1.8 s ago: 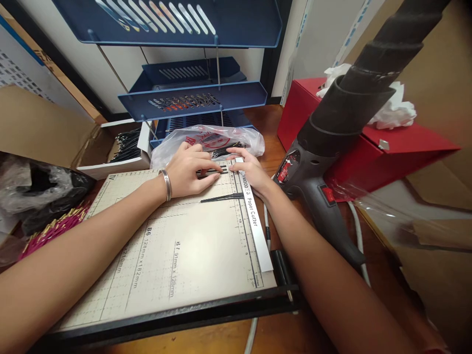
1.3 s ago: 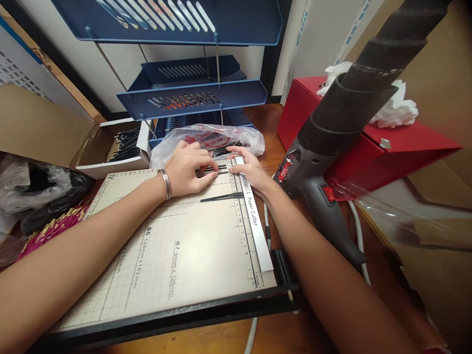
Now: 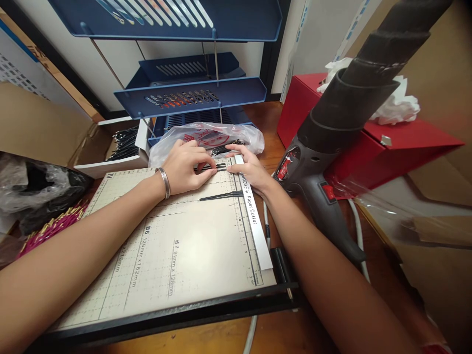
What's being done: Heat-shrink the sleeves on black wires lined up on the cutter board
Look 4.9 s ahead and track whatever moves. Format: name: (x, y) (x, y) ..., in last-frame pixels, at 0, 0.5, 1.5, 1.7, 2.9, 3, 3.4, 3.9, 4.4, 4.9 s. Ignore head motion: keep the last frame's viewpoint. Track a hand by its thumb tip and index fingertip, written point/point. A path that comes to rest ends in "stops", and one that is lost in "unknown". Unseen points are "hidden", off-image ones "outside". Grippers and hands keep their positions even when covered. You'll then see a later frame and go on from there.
thin black sleeved wire: (207, 169) (207, 169) (220, 169) stops
thin black sleeved wire: (221, 195) (221, 195) (232, 192) (232, 193) (208, 184) (208, 184) (209, 184) (210, 183) (214, 188) (211, 182)
left hand: (215, 169)/(211, 172) (216, 169)/(211, 172) (227, 187)/(226, 192) (228, 189)/(225, 193) (221, 183)/(219, 186) (221, 182)/(219, 185) (219, 182)/(221, 185) (218, 181)/(221, 186) (216, 168)/(217, 179) (217, 180)/(216, 184)
right hand: (227, 171)/(226, 148) (228, 169)/(226, 148) (230, 168)/(226, 149) (231, 167)/(226, 148) (221, 184)/(227, 145) (221, 184)/(227, 145) (221, 183)/(226, 145) (221, 182)/(226, 146) (222, 180)/(226, 148) (228, 174)/(229, 150)

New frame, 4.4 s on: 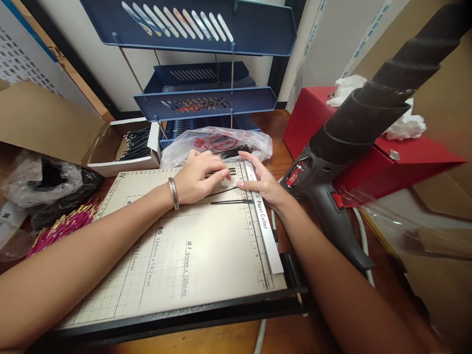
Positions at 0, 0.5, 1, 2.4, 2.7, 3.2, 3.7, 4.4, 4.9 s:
thin black sleeved wire: (223, 191) (221, 185) (219, 182) (220, 178) stops
left hand: (228, 172)/(227, 182) (228, 184)/(226, 187) (226, 181)/(222, 184) (228, 177)/(222, 182) stops

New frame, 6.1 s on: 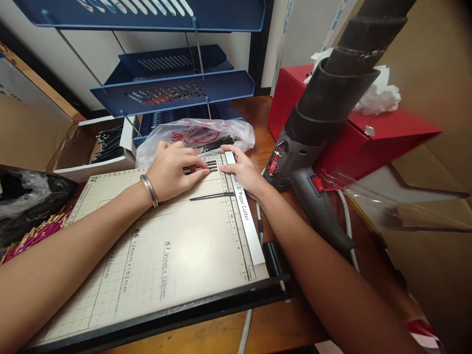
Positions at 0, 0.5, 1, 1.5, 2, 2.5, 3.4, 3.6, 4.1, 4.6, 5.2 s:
thin black sleeved wire: (201, 171) (201, 171) (212, 170) stops
thin black sleeved wire: (212, 196) (212, 196) (212, 196) (222, 193) (199, 178) (199, 179) (198, 180) (200, 186) (204, 185) (202, 189) (201, 189)
left hand: (209, 169)/(204, 174) (210, 169)/(205, 174) (220, 182)/(217, 185) (220, 189)/(219, 195) (213, 177)/(208, 181) (213, 180)/(208, 181) (209, 176)/(209, 182) (203, 159)/(205, 175) (206, 184)/(200, 187) (196, 194)/(197, 195) (195, 192)/(195, 194)
right hand: (220, 168)/(221, 148) (218, 168)/(220, 148) (221, 166)/(220, 149) (220, 167)/(220, 148) (215, 175)/(219, 146) (214, 176)/(218, 147) stops

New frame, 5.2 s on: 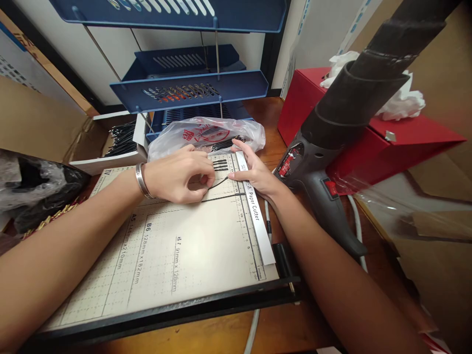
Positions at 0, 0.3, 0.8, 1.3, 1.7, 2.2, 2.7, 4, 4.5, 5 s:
thin black sleeved wire: (213, 187) (213, 185) (212, 178) (212, 177) (213, 175) (214, 173) (214, 172) (215, 173) (225, 172) (225, 172)
left hand: (205, 189)/(205, 191) (215, 167)/(212, 176) (214, 178)/(211, 180) (216, 176)/(211, 178) (215, 173)/(212, 177) (215, 173)/(211, 176) (216, 170)/(213, 174) (217, 170)/(214, 174) (222, 172)/(218, 176) (228, 187)/(223, 192)
right hand: (226, 178)/(229, 140) (226, 178)/(228, 140) (231, 170)/(228, 142) (231, 173)/(228, 144) (230, 175)/(227, 143) (229, 175)/(227, 143) (229, 174)/(227, 143) (229, 174)/(228, 144) stops

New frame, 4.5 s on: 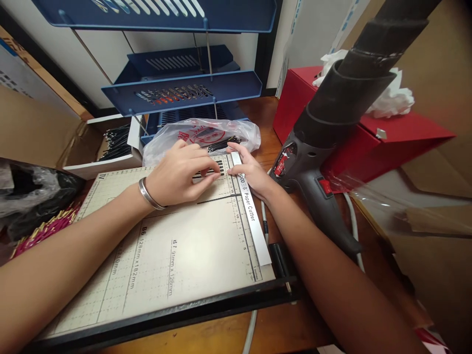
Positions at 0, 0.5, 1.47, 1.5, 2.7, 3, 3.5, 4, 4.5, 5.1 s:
thin black sleeved wire: (219, 199) (214, 191) (207, 182) (207, 182) (208, 180) stops
left hand: (217, 174)/(214, 178) (223, 188)/(219, 193) (216, 182)/(216, 185) (216, 182)/(216, 185) (218, 180)/(215, 182) (215, 179)/(214, 182) (215, 179)/(210, 182) stops
right hand: (228, 173)/(224, 144) (228, 173)/(224, 144) (221, 182)/(224, 140) (221, 182)/(223, 140) (222, 183)/(223, 140) (221, 179)/(222, 142) (227, 180)/(223, 143) stops

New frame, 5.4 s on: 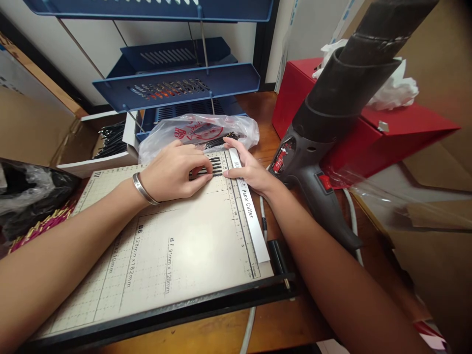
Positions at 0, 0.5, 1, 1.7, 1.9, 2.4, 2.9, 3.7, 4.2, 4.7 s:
left hand: (209, 176)/(207, 178) (210, 175)/(207, 178) (210, 175)/(207, 178) (206, 147)/(194, 160) (206, 156)/(195, 164) (210, 173)/(208, 174) stops

